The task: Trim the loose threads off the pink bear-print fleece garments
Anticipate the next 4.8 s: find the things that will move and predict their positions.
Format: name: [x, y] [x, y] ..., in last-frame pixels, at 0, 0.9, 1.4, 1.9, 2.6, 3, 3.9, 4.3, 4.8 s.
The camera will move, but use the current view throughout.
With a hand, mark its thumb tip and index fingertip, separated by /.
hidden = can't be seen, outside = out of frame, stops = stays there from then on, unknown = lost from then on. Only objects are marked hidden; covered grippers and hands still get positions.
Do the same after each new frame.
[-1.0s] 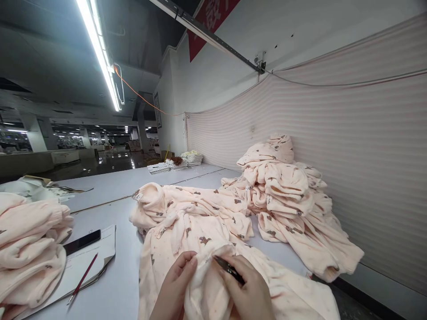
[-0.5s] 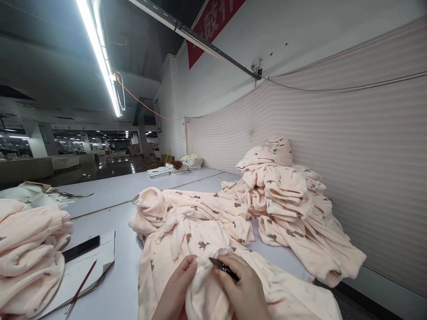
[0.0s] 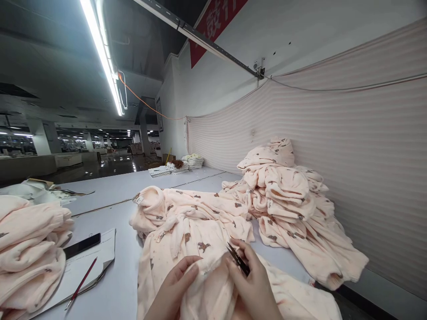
black thread snips: [238, 259] [213, 288] [231, 267] [230, 311] [218, 302] [218, 291] [221, 316] [215, 314] [249, 277]
pink bear-print fleece garment: [200, 247] [193, 255] [197, 252] [198, 254] [194, 253] [192, 254] [193, 256] [195, 255] [198, 252]
left hand: [202, 265]/[203, 260] [176, 304]/[179, 311] [207, 285]/[210, 276] [152, 277]/[156, 278] [196, 302]/[200, 304] [186, 308]/[198, 298] [178, 319]/outside [182, 306]/outside [215, 292]/[220, 286]
right hand: [229, 257]/[227, 243] [209, 292]/[205, 291] [224, 263]/[220, 265] [224, 315]/[218, 302] [222, 310]/[213, 294] [209, 300]/[207, 281] outside/[211, 313] [218, 312]/[213, 307] [242, 274]/[240, 271]

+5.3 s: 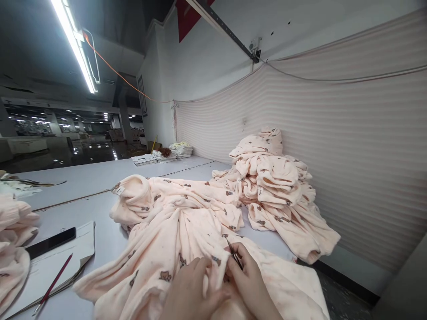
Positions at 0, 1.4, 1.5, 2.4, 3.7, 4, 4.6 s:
black thread snips: [235, 254] [216, 265] [218, 260] [233, 251] [246, 254] [230, 250] [215, 254]
pink bear-print fleece garment: [190, 240] [189, 238] [188, 238] [189, 240] [195, 238] [187, 239] [176, 238]
left hand: [213, 282]/[212, 274] [191, 260]/[198, 259] [191, 260]/[197, 259] [162, 229]/[169, 221] [172, 240]/[173, 240] unknown
right hand: [229, 254]/[225, 256] [215, 266]/[208, 259] [215, 262]/[209, 259] [227, 251]/[230, 257] [239, 251]/[236, 248] [230, 256]/[224, 248] [209, 256]/[206, 252]

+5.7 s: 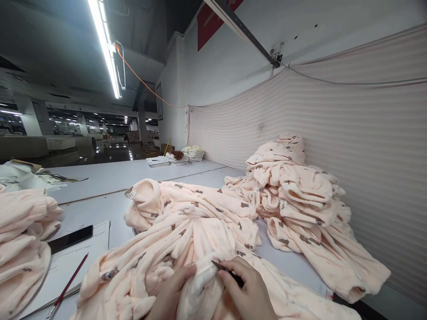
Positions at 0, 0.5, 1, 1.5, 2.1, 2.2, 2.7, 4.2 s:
black thread snips: [229, 272] [232, 271] [224, 276] [252, 256] [236, 247] [230, 251] [227, 256] [231, 254]
right hand: [222, 272]/[217, 270] [224, 270]/[219, 268] [226, 281]/[220, 271] [249, 256]/[247, 265] [226, 252]/[226, 248] [223, 254]/[224, 248] [226, 255]/[219, 254] [221, 261]/[223, 259]

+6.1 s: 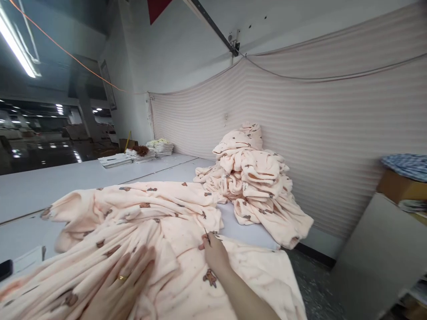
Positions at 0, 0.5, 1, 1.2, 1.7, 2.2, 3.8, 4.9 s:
black thread snips: [207, 237] [240, 294] [234, 308] [239, 313] outside [227, 311] [237, 261] [239, 291]
pink bear-print fleece garment: [150, 249] [139, 249] [131, 264] [135, 266] [133, 271] [134, 268] [144, 275] [144, 269]
left hand: [129, 285]/[149, 264] [131, 269]/[135, 254] outside outside outside outside [229, 314]/[221, 297] outside/[203, 306]
right hand: [202, 236]/[200, 239] [232, 297]/[217, 301] [230, 318]/outside outside/[229, 318] outside [234, 319]/[218, 306] [229, 264]/[228, 271] [237, 294]/[228, 294]

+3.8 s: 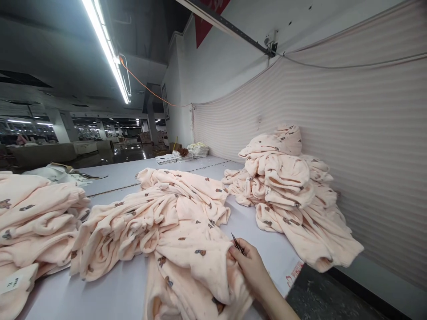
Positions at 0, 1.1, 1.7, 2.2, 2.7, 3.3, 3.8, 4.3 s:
black thread snips: [238, 245] [235, 268] [233, 274] [234, 273] [236, 271] [234, 267] [228, 258] [224, 251]
pink bear-print fleece garment: [170, 229] [171, 227] [167, 225] stops
left hand: [223, 280]/[221, 268] [209, 277]/[206, 268] [207, 275]/[204, 259] [207, 271]/[203, 253] [212, 277]/[209, 256] [215, 279]/[214, 257] [210, 267]/[211, 249] [202, 265]/[214, 264]
right hand: [229, 244]/[229, 251] [233, 270]/[225, 266] [219, 267]/[215, 273] unknown

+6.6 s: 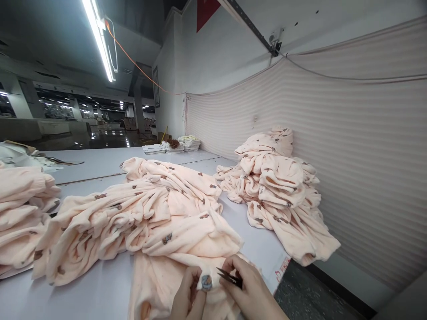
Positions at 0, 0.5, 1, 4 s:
black thread snips: [231, 278] [227, 255] [220, 269] [212, 274]
right hand: [226, 282]/[226, 280] [230, 261]/[225, 255] [218, 270]/[211, 264] [212, 277]/[206, 268]

